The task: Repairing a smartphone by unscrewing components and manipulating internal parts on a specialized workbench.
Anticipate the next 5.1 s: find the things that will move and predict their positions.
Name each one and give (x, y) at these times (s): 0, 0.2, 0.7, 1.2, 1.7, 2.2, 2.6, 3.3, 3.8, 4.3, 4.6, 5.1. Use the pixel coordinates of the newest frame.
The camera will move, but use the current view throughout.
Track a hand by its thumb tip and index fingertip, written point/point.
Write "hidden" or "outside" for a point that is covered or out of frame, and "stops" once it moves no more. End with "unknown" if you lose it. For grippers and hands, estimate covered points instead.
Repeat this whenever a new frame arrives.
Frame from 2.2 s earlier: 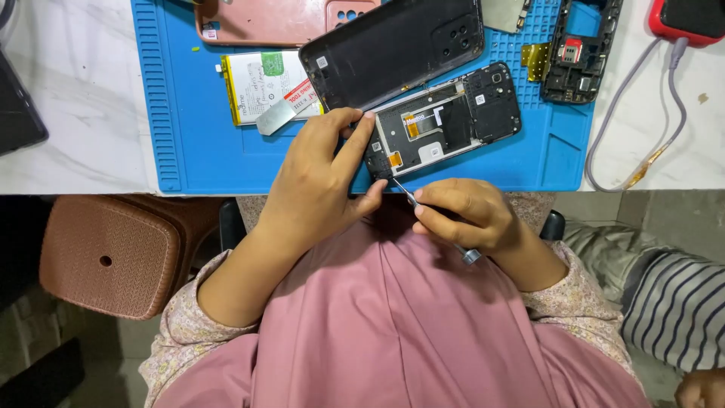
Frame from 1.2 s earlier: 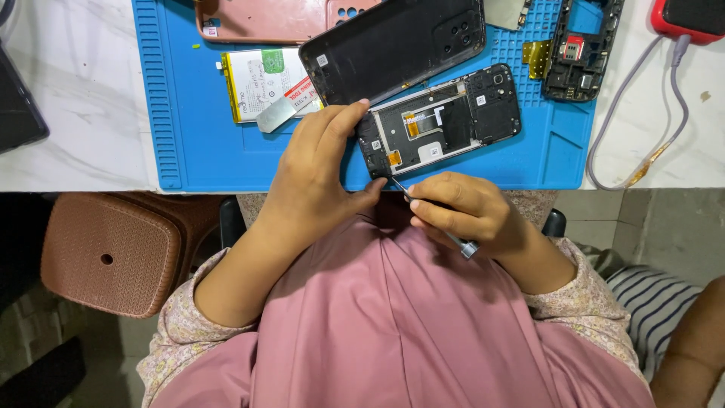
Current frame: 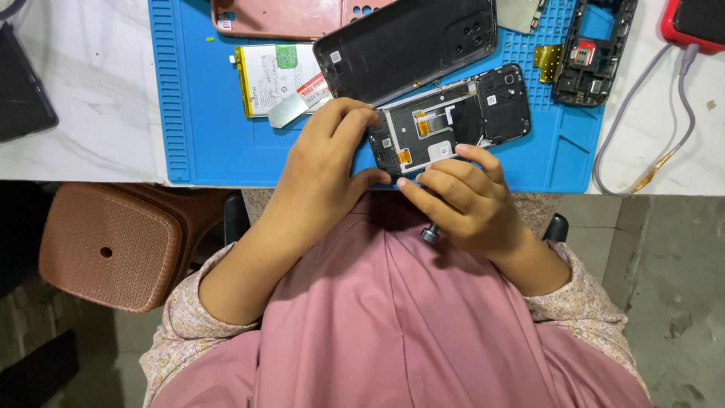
gray precision screwdriver: (453, 204) (455, 188) (438, 199) (510, 189) (533, 149) (520, 160) (495, 165) (433, 167) (426, 154) (422, 149) (417, 162) (414, 155)
left hand: (387, 174)/(374, 127) (388, 174)/(372, 129) (388, 178)/(374, 149) (390, 178)/(379, 145) (391, 180)/(386, 124) (389, 180)/(389, 126) (388, 180)/(385, 124) (385, 178)/(382, 124) (384, 179)/(382, 121) (386, 180)/(383, 106) (384, 179)/(377, 99) (384, 180)/(382, 100)
right hand: (427, 187)/(403, 185) (423, 189)/(401, 176) (412, 191)/(395, 185) (496, 189)/(484, 173) (490, 156)/(517, 136) (485, 169)/(587, 142) (457, 172)/(555, 169) (414, 179)/(473, 156) (407, 168)/(460, 139) (406, 162)/(448, 137) (399, 172)/(432, 157) (395, 169)/(430, 145)

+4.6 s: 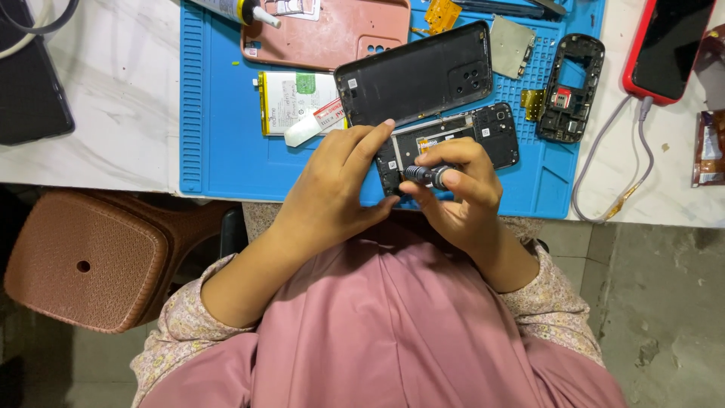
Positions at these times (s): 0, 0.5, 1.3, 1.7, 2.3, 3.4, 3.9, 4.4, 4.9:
gray precision screwdriver: (428, 176) (427, 169) (423, 176) (425, 160) (426, 174) (430, 175) (466, 214) outside (488, 242)
opened smartphone with exposed internals: (447, 150) (447, 150) (450, 152) (451, 151) (455, 146) (454, 147) (456, 148) (458, 148) (469, 148)
left hand: (389, 194)/(392, 121) (389, 195)/(396, 122) (393, 194)/(396, 144) (391, 190)/(398, 144) (394, 178)/(399, 160) (404, 163)/(400, 164) (412, 165)/(404, 170) (417, 178)/(408, 179) (446, 189)/(461, 173)
right hand: (409, 186)/(444, 171) (406, 182)/(444, 160) (410, 183)/(433, 169) (413, 172)/(434, 152) (404, 189)/(422, 170) (424, 177)/(442, 177) (446, 204)/(477, 232) outside (487, 254)/(490, 219)

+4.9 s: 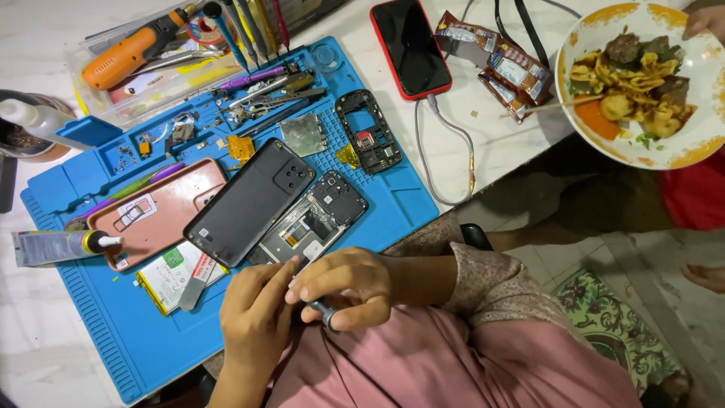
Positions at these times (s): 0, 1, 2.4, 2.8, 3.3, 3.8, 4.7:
gray precision screwdriver: (322, 311) (316, 305) (410, 192) (657, 12) hidden hidden hidden
left hand: (291, 279)/(296, 260) (279, 283)/(287, 284) (222, 271)/(234, 274) (243, 271)/(240, 278) (231, 269)/(233, 273) stops
right hand: (331, 317)/(308, 295) (325, 308)/(302, 292) (400, 194)/(440, 201) (644, 3)/outside outside outside (679, 13)/(655, 18)

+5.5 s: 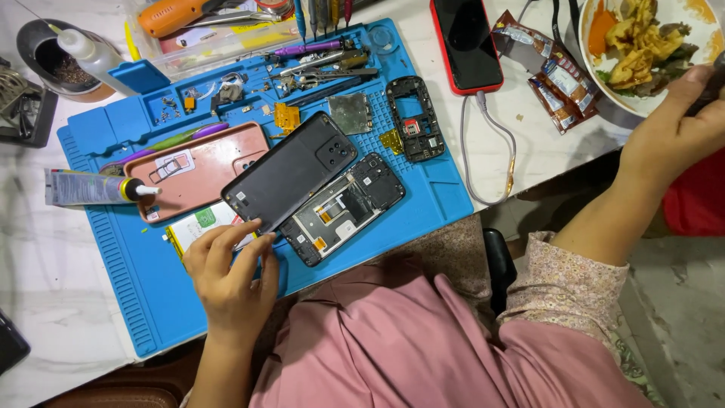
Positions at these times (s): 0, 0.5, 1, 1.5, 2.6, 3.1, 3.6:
gray precision screwdriver: (709, 86) (637, 112) (562, 138) (482, 167) (313, 237) (294, 248) (298, 247)
left hand: (261, 240)/(271, 239) (257, 244)/(270, 240) (265, 242)/(266, 244) (267, 255)/(282, 251) (270, 254)/(287, 260) (274, 253)/(287, 255) (293, 252)/(292, 248)
right hand: (705, 71)/(691, 79) (632, 40)/(641, 25) unknown

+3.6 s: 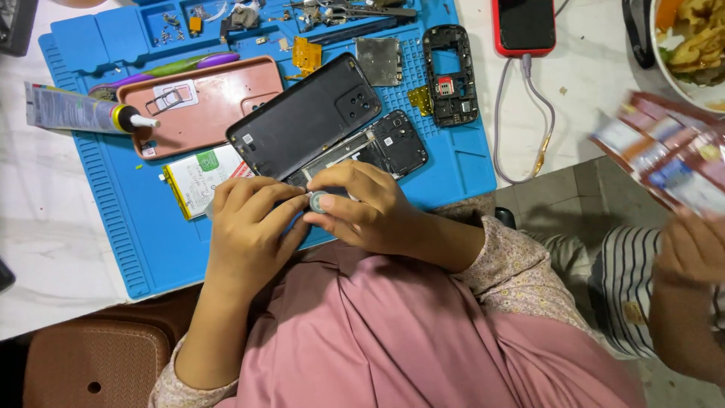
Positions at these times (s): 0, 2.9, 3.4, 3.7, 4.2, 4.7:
gray precision screwdriver: (317, 202) hidden (472, 168) (440, 163) (387, 145) (379, 153)
opened smartphone with exposed internals: (357, 164) hidden (420, 175) (385, 169) (354, 153) (345, 163)
right hand: (310, 215)/(313, 195) (476, 199)/(515, 173) (443, 180)/(505, 153) (411, 181)/(481, 148) (368, 166)/(422, 114) (364, 174)/(414, 126)

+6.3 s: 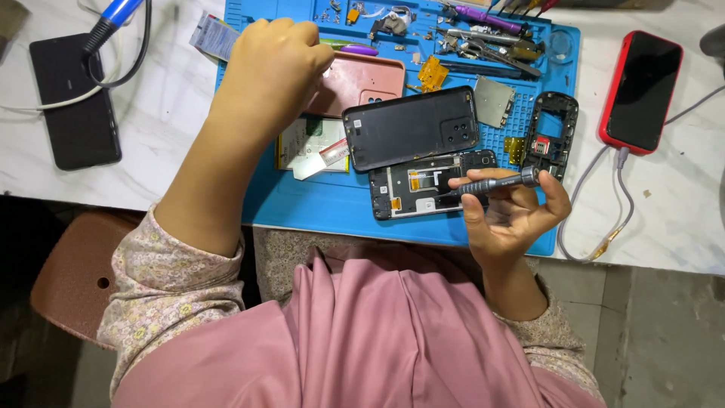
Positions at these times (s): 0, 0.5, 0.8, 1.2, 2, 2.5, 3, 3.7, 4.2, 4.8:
gray precision screwdriver: (491, 184) (490, 183) (476, 188) (473, 188) (471, 189) (472, 191) (470, 190) (386, 173) (383, 179) (379, 180)
black phone back cover: (411, 129) (411, 129) (411, 129) (411, 129) (421, 127) (427, 121) (419, 120) stops
left hand: (299, 78)/(302, 75) (330, 94)/(330, 115) (319, 140)/(317, 159) (303, 139)/(302, 154) (374, 202)/(373, 173) (345, 116)/(356, 123) (380, 226)/(377, 177) (374, 221)/(362, 168) (371, 220)/(361, 171) (372, 215)/(362, 151)
right hand: (468, 196)/(537, 177) (467, 193)/(537, 176) (455, 199)/(520, 184) (451, 199)/(515, 183) (450, 201)/(512, 184) (451, 202)/(513, 187) (448, 202)/(510, 185) (377, 188)/(404, 168) (369, 189)/(399, 177) (369, 190)/(385, 181)

